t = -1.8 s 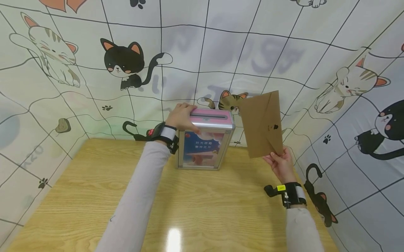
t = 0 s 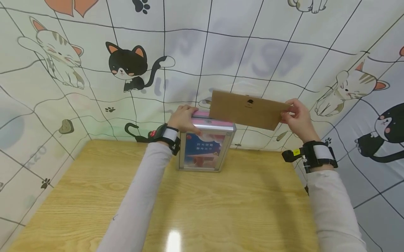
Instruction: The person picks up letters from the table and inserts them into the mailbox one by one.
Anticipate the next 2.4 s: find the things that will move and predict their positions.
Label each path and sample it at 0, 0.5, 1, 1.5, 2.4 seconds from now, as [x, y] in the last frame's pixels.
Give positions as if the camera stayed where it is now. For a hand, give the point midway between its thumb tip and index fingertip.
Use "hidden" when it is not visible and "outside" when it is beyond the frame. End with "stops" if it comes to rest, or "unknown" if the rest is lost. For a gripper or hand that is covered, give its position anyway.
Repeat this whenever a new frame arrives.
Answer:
brown paper envelope: [246, 110] [243, 104] [237, 102] [228, 100] hidden
right hand: [284, 110] [282, 95] [271, 85] [254, 77] unknown

